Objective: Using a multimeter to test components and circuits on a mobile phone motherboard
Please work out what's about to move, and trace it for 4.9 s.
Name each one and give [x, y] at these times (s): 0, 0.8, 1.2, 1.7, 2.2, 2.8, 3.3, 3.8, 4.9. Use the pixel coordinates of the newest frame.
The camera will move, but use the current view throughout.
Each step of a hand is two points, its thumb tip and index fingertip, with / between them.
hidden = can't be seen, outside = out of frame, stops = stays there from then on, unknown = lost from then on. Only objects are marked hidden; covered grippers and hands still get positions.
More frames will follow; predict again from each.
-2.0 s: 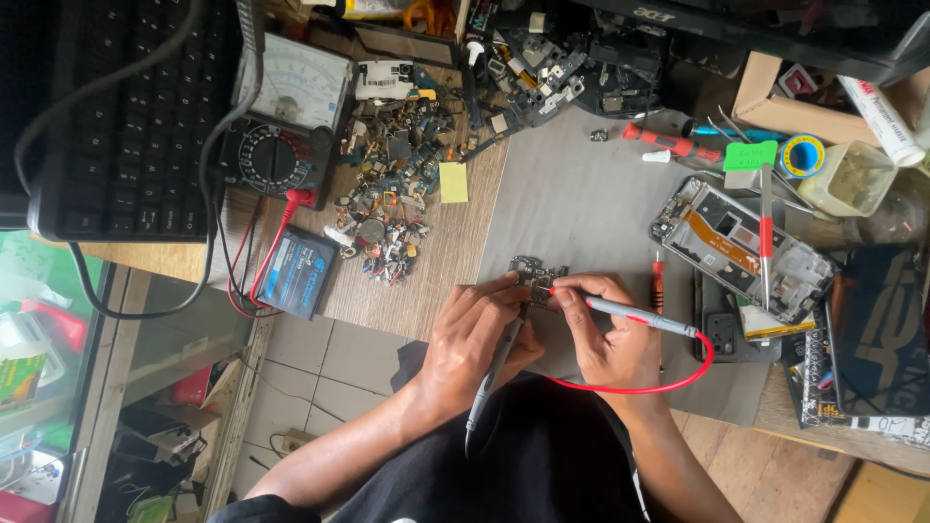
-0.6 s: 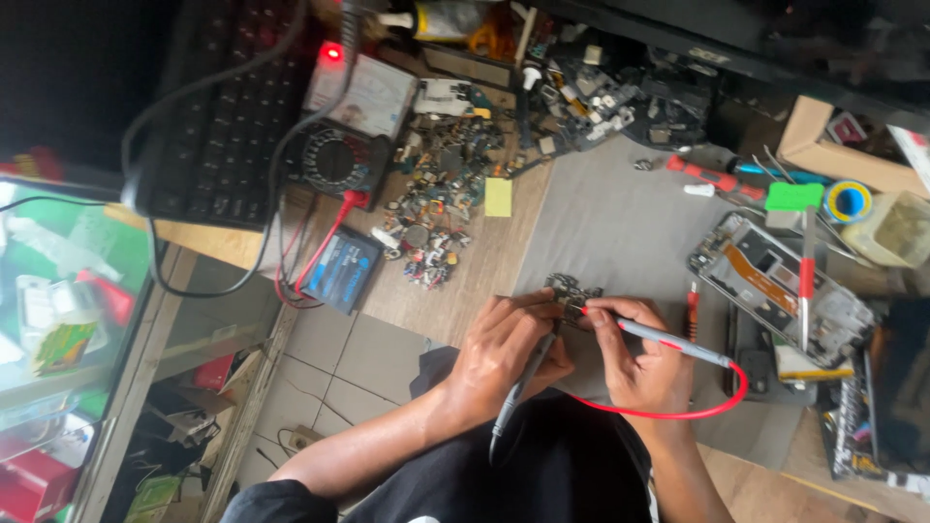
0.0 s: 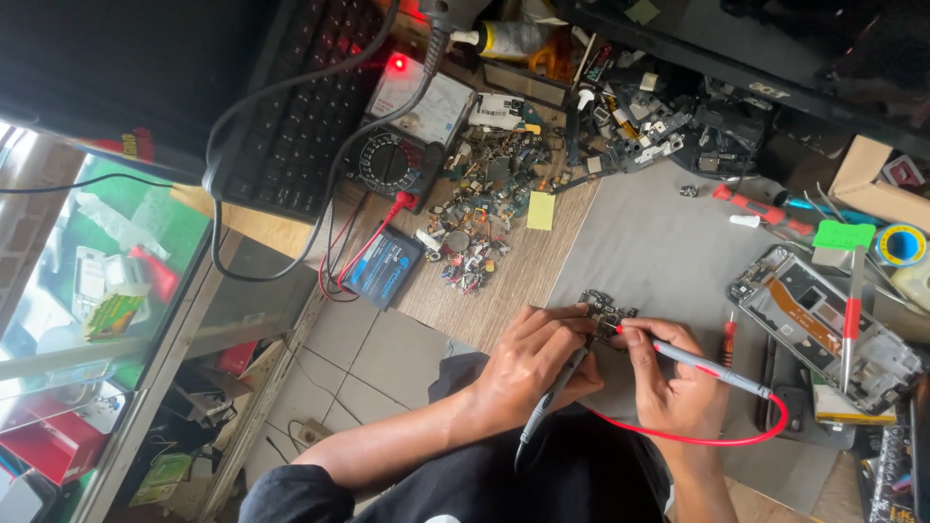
left hand: [589, 352]/[584, 347] [609, 355]/[590, 352] [610, 356]/[591, 350] [608, 355]/[590, 350] [607, 352]/[589, 350] [610, 356]/[594, 349] [613, 358]/[594, 349] [608, 353]/[592, 349] [593, 354]/[581, 353]

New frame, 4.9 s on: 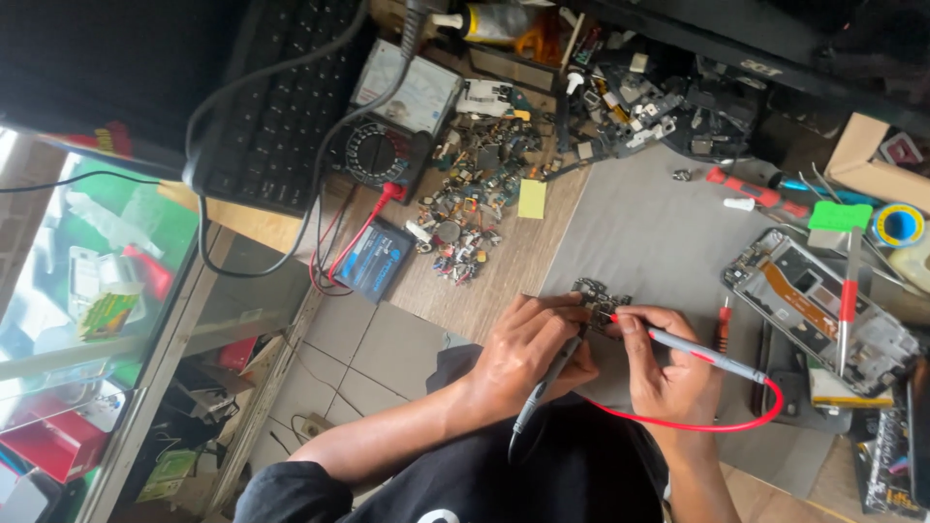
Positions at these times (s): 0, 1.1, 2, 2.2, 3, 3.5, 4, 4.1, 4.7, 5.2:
grey multimeter probe with black tip and black lead: [546, 382] [545, 382] [542, 388] [545, 382] [535, 397] [542, 389] [539, 383] stops
left hand: [586, 341]/[574, 341] [587, 346]/[572, 342] [572, 347]/[575, 338] [580, 347]/[575, 336] [589, 356]/[562, 352] [604, 357]/[576, 342] [597, 346]/[575, 335] stops

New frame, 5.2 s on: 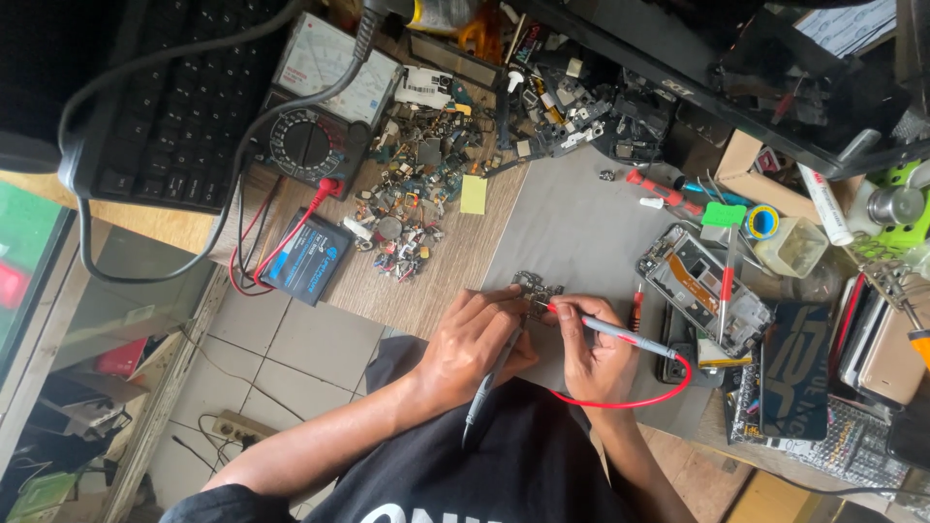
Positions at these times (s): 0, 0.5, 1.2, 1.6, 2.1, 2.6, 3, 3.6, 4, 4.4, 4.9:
grey multimeter probe with red tip and red lead: [613, 330] [616, 332] [602, 320] [601, 318] [584, 319] [595, 321] stops
grey multimeter probe with black tip and black lead: [491, 375] [488, 380] [495, 364] [502, 356] hidden hidden hidden hidden hidden hidden [503, 353]
left hand: [541, 336]/[522, 329] [535, 349]/[506, 343] [516, 326]/[507, 326] [510, 314]/[506, 324] [515, 321]/[510, 326] [516, 327]/[510, 326] [512, 323]/[500, 332] [509, 319]/[497, 334] [511, 320]/[498, 332] [509, 319]/[499, 334] [508, 317]/[504, 327]

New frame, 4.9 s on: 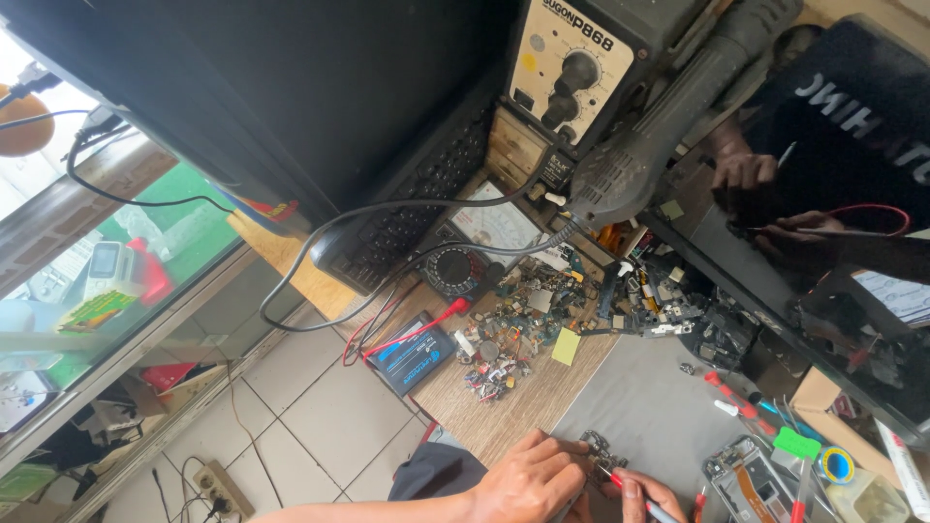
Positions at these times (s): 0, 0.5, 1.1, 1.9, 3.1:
grey multimeter probe with red tip and red lead: [652, 508] [652, 509] outside stops
grey multimeter probe with black tip and black lead: [567, 508] [565, 507] outside [550, 522] [553, 522]
left hand: [581, 474]/[572, 481] [581, 475]/[570, 481] [589, 494]/[573, 498] [608, 502]/[587, 486] [604, 498]/[589, 485]

